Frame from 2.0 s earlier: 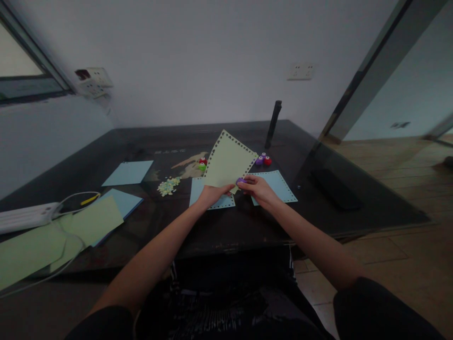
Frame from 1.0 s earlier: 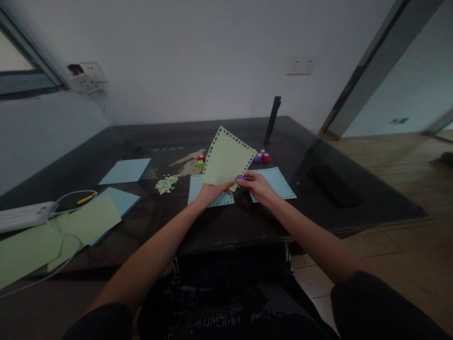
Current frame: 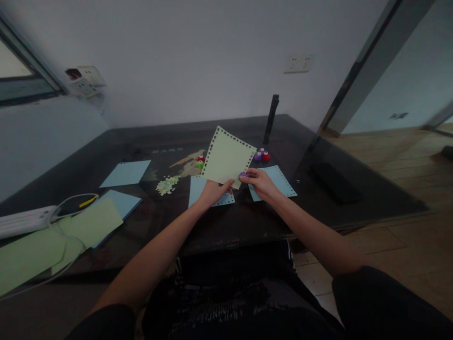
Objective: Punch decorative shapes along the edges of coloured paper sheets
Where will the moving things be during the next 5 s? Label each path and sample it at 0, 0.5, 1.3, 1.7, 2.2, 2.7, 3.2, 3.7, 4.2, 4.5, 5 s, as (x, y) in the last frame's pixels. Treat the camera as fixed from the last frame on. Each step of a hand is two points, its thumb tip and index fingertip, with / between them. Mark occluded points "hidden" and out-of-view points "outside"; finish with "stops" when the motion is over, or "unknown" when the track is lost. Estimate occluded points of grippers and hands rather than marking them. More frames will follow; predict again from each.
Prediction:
light green paper sheet with punched edges: (227, 157) (228, 160) (223, 157) (219, 155) (221, 156) (219, 155) (218, 156) (215, 157) (228, 162) (237, 165) (238, 168)
purple craft punch: (243, 176) (242, 177) (239, 176) (240, 176) (242, 177) (244, 174) (244, 176) (268, 146) (273, 150) (269, 153) (266, 153)
left hand: (232, 181)/(231, 189) (232, 182)/(233, 191) (229, 179)/(231, 188) (226, 176)/(226, 189) (226, 178)/(226, 188) (227, 178)/(226, 189) (224, 178)/(225, 181) (223, 178)/(222, 184) (226, 179)/(225, 178) (231, 180)/(231, 180) (232, 182)/(233, 181)
right hand: (239, 180)/(243, 176) (238, 180)/(241, 176) (237, 181)/(237, 173) (241, 171)/(238, 176) (238, 178)/(239, 178) (242, 172)/(242, 175) (240, 178)/(238, 172) (265, 144)/(265, 145) (271, 152)/(270, 149) (269, 152)/(267, 152) (264, 153)/(262, 153)

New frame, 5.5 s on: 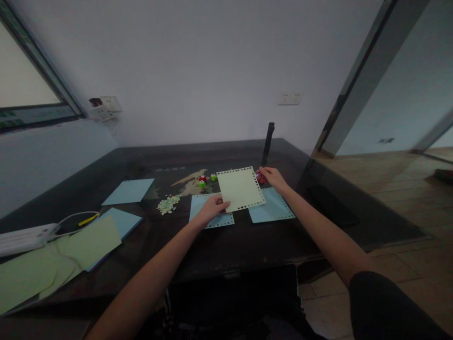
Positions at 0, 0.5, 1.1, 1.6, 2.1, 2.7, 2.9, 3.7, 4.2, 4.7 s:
light green paper sheet with punched edges: (240, 189) (244, 188) (270, 195) (269, 203) stops
left hand: (232, 203)/(233, 203) (229, 200)/(223, 192) (255, 204)/(254, 207) (254, 213)/(255, 211) (253, 213)/(255, 210) (253, 215)/(256, 211) (253, 214)/(256, 211) (252, 217)/(255, 213) (232, 200)/(235, 197) (203, 206)/(200, 194)
right hand: (260, 169)/(257, 174) (255, 178)/(258, 177) (279, 186)/(279, 181) (279, 193)/(278, 187) (278, 193)/(277, 189) (277, 193)/(277, 191) (278, 193)/(277, 191) (277, 195)/(277, 189) (269, 187)/(267, 186) (223, 201)/(225, 191)

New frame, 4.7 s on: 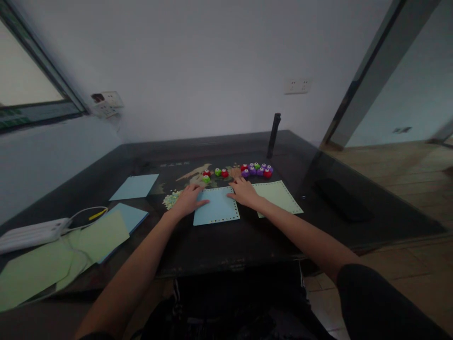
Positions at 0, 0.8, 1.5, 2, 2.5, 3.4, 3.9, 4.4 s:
light blue paper sheet with punched edges: (216, 205) (216, 205) (214, 204) (214, 196) (216, 177) (231, 166) (251, 162) (256, 160)
left hand: (208, 200)/(204, 188) (208, 200)/(205, 188) (205, 194)/(206, 185) (204, 186)/(204, 181) (203, 184)/(203, 189) (201, 182)/(205, 185) (203, 179)/(204, 175) (209, 184)/(211, 177)
right hand: (227, 195)/(229, 185) (228, 194)/(228, 187) (230, 186)/(230, 186) (232, 178)/(235, 177) (234, 175)/(234, 174) (236, 180)/(236, 181) (251, 181)/(252, 179) (254, 180)/(257, 178)

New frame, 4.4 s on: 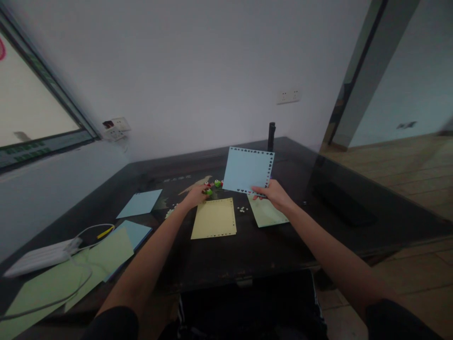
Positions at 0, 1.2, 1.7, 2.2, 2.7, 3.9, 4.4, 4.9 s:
light blue paper sheet with punched edges: (248, 171) (259, 173) (257, 174) (256, 174) (255, 174) (253, 178) stops
green craft punch: (209, 193) (236, 201) stops
left hand: (209, 195)/(212, 189) (236, 202)/(239, 200) (239, 202)/(236, 199) (240, 203)/(237, 199) (242, 205)/(239, 200) (238, 200)/(236, 199) stops
right hand: (251, 189)/(254, 187) (258, 194)/(260, 193) (255, 196)/(257, 194) (254, 197)/(256, 194) (254, 197)/(256, 196) (252, 200)/(254, 199) stops

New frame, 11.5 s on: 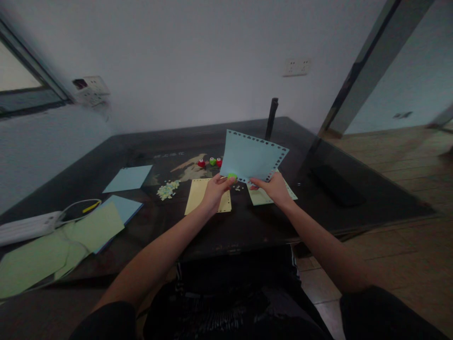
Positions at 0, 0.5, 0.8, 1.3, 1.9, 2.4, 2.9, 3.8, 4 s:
light blue paper sheet with punched edges: (252, 157) (254, 159) (256, 162) (256, 165) (257, 161) (263, 158) (266, 155) (305, 152) (305, 153)
green craft punch: (231, 176) (234, 176) (237, 179) (238, 182) (238, 180) (240, 185) (235, 186) (238, 170) (242, 163)
left hand: (236, 179)/(233, 175) (237, 180)/(235, 174) (239, 182)/(239, 175) (242, 183)/(240, 179) (242, 182)/(240, 178) (246, 191)/(242, 177) (240, 192)/(240, 177) (241, 170)/(241, 165) (247, 163)/(246, 163)
right hand: (250, 180)/(252, 181) (251, 181)/(255, 182) (254, 184)/(257, 185) (254, 186)/(257, 185) (254, 184)/(257, 183) (257, 181)/(260, 176) (259, 179)/(261, 175) (302, 170)/(302, 169) (303, 171)/(303, 171)

